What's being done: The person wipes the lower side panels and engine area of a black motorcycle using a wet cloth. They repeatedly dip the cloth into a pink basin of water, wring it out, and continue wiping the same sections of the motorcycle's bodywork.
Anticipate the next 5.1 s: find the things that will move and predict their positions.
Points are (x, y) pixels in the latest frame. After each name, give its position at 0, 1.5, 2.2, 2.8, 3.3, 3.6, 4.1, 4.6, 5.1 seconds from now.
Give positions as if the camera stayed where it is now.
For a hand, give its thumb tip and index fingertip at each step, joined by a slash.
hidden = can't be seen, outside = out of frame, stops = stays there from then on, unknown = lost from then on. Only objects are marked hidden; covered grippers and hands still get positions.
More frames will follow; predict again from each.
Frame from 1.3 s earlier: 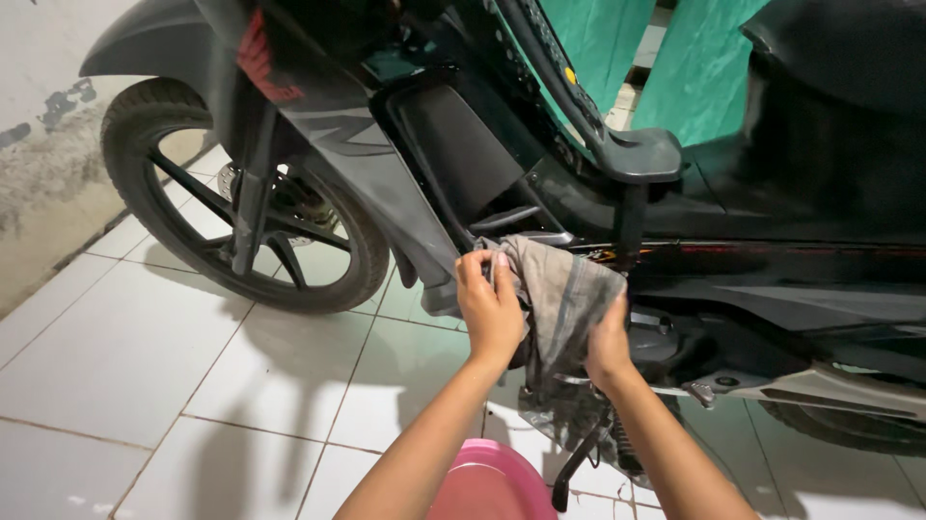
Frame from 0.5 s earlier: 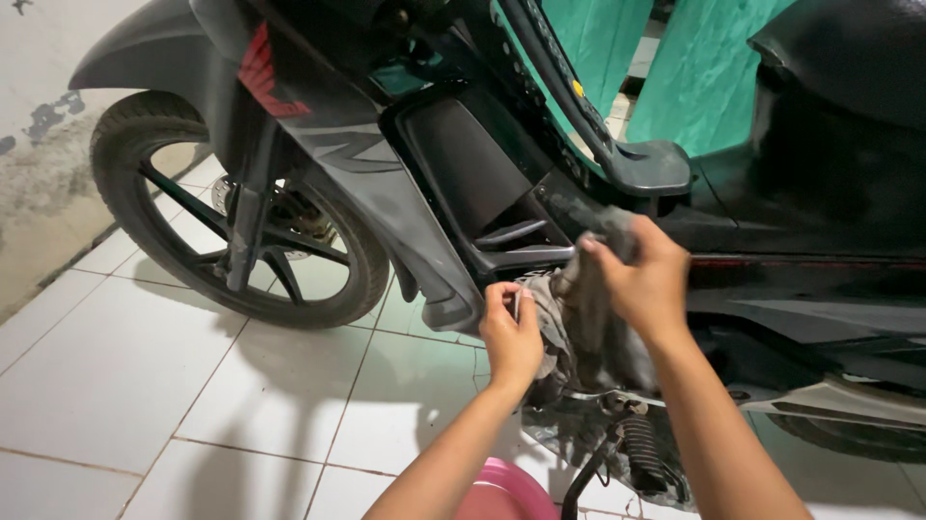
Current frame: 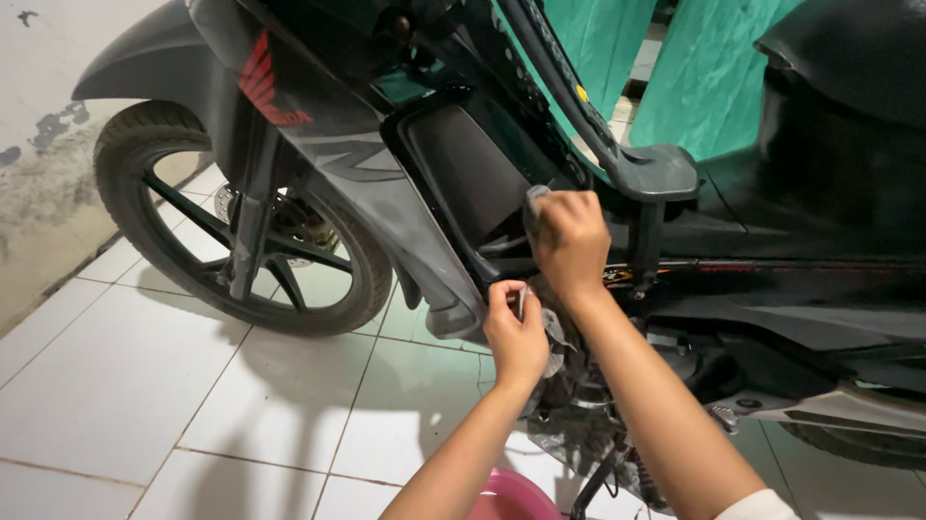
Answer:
right hand: (538, 208)/(542, 203) (542, 250)/(542, 225) (509, 285)/(500, 236) (528, 265)/(513, 232) (511, 286)/(495, 244) (521, 269)/(506, 233) (534, 251)/(516, 234) (504, 260)/(498, 242) (548, 282)/(535, 260)

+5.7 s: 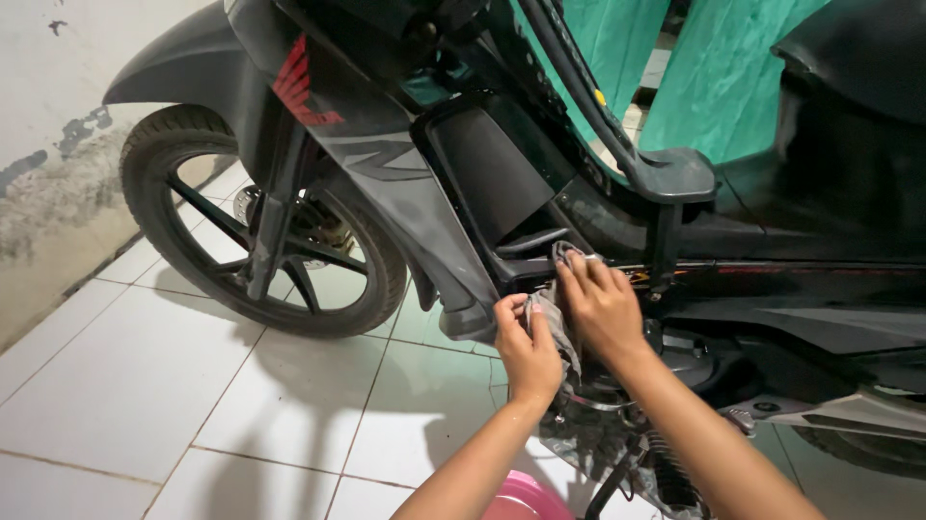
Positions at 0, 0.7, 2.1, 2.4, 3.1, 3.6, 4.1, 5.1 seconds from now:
gray cloth: (557, 312) (549, 323) (543, 318) (545, 321) (532, 312) (520, 306) (553, 287) (576, 298)
left hand: (536, 306)/(526, 299) (528, 299)/(518, 293) (529, 297)/(519, 293) (530, 298)/(522, 292) (527, 304)/(515, 293) (542, 322)/(520, 302) (550, 306)/(533, 289) (566, 313)/(555, 290)
right hand: (567, 290)/(561, 256) (541, 281)/(536, 255) (538, 284)/(530, 257) (534, 293)/(521, 258) (526, 292)/(513, 260) (526, 297)/(506, 269) (567, 297)/(563, 267) (606, 297)/(602, 265)

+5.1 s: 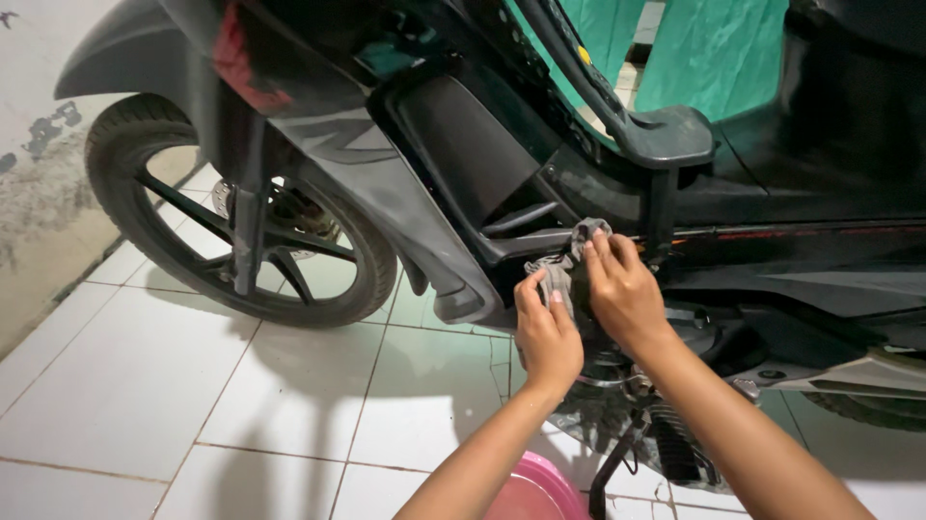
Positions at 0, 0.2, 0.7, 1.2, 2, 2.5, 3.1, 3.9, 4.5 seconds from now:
gray cloth: (564, 277) (537, 279) (562, 288) (523, 295) (512, 291) (507, 283) (545, 281) (541, 283) (519, 283)
left hand: (554, 294)/(542, 271) (547, 307)/(532, 274) (547, 294)/(532, 272) (533, 304)/(515, 281) (523, 312)/(507, 279) (525, 303)/(506, 279) (536, 297)/(519, 275) (548, 305)/(529, 281) (531, 309)/(514, 284)
right hand: (595, 274)/(589, 242) (547, 283)/(533, 241) (591, 279)/(579, 243) (519, 277)/(493, 242) (519, 276)/(508, 245) (512, 263)/(508, 242) (568, 280)/(566, 245) (559, 291)/(552, 256) (528, 289)/(521, 258)

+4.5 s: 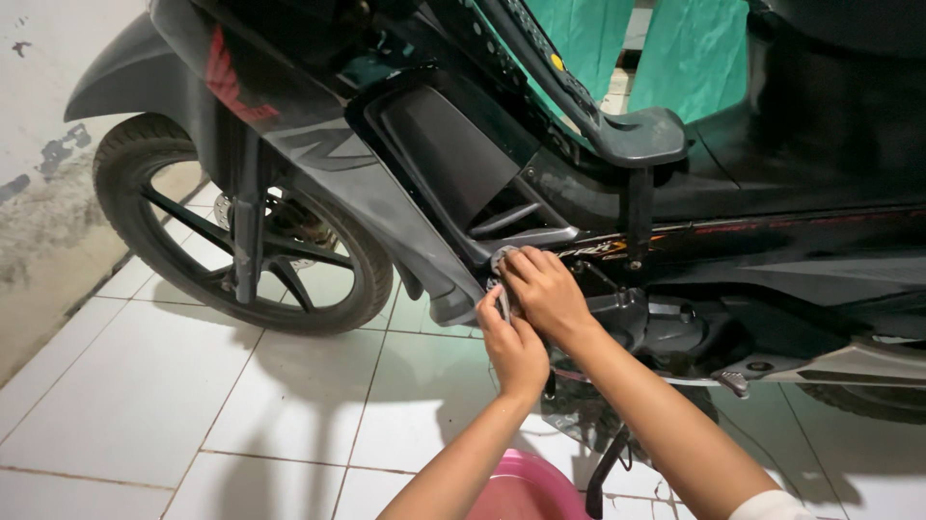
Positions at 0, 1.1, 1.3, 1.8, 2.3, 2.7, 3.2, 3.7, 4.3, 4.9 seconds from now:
gray cloth: (503, 286) (556, 281) (559, 278) (557, 281) (513, 288) (462, 288) (345, 229) (381, 276) (499, 337) (487, 297)
left hand: (515, 312)/(499, 288) (544, 298)/(529, 274) (550, 297)/(534, 272) (545, 300)/(529, 274) (515, 310)/(497, 287) (463, 300)/(447, 282) (323, 205)/(291, 169) (419, 274)/(386, 246) (483, 315)/(477, 312) (512, 335)/(498, 299)
right hand: (512, 292)/(504, 261) (579, 260)/(580, 232) (582, 252)/(580, 233) (578, 259)/(571, 242) (524, 291)/(520, 274) (473, 301)/(473, 264) (365, 191)/(344, 127) (425, 262)/(433, 214) (509, 320)/(508, 294) (503, 300)/(485, 266)

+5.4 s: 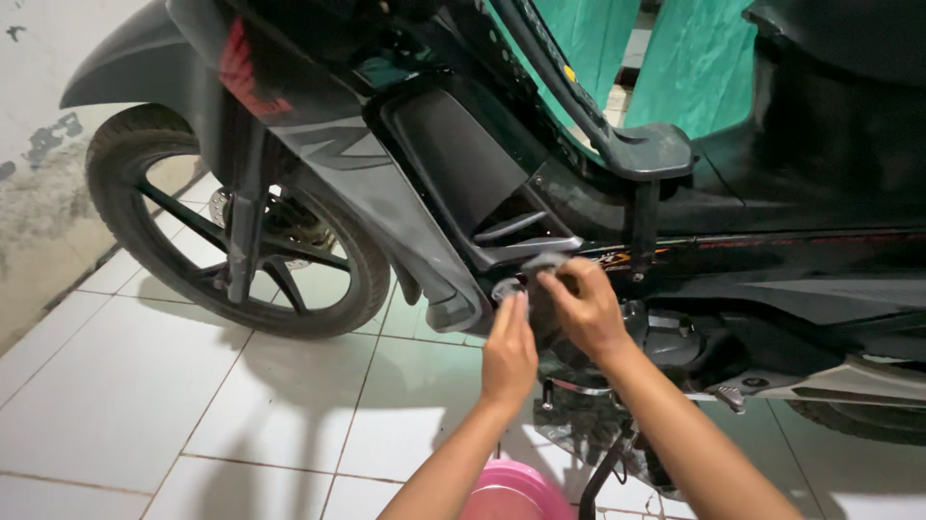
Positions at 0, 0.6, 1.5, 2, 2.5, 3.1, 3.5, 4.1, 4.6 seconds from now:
gray cloth: (532, 292) (503, 322) (490, 328) (500, 321) (494, 355) (468, 363) (497, 372) (455, 395) (494, 367)
left hand: (525, 324)/(521, 297) (502, 349)/(505, 324) (483, 345)/(486, 335) (492, 341)/(495, 329) (466, 344)/(459, 341) (460, 350)/(446, 346) (490, 369)/(471, 358) (445, 362)/(430, 359) (476, 354)/(465, 351)
right hand: (549, 294)/(541, 272) (517, 344)/(505, 312) (505, 333)/(500, 320) (506, 330)/(505, 318) (531, 329)/(543, 327) (492, 338)/(492, 325) (522, 341)/(503, 310) (458, 350)/(439, 336) (524, 333)/(525, 325)

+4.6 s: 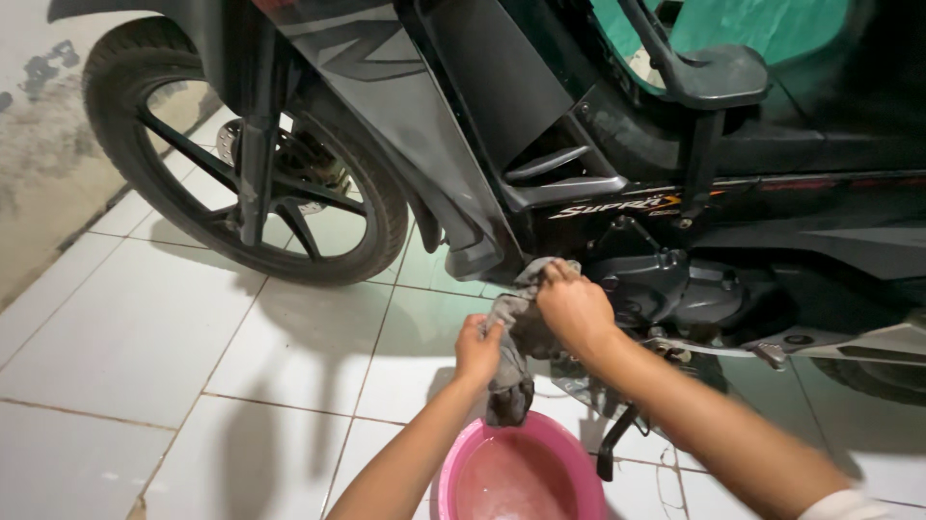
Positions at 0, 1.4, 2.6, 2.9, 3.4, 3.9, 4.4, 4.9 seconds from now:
gray cloth: (517, 335) (510, 306) (496, 296) (473, 306) (481, 299) (528, 300) (547, 283) (544, 286)
left hand: (498, 321)/(486, 318) (501, 297)/(495, 293) (475, 298)/(470, 294) (455, 302)/(445, 298) (475, 302)/(469, 293) (505, 283)/(502, 279) (528, 269)/(525, 271) (532, 272)/(527, 273)
right hand: (552, 299)/(553, 291) (539, 297)/(553, 293) (527, 287)/(526, 287) (498, 282)/(495, 271) (505, 284)/(505, 284) (562, 291)/(556, 307) (587, 229)/(593, 219) (574, 234)/(580, 222)

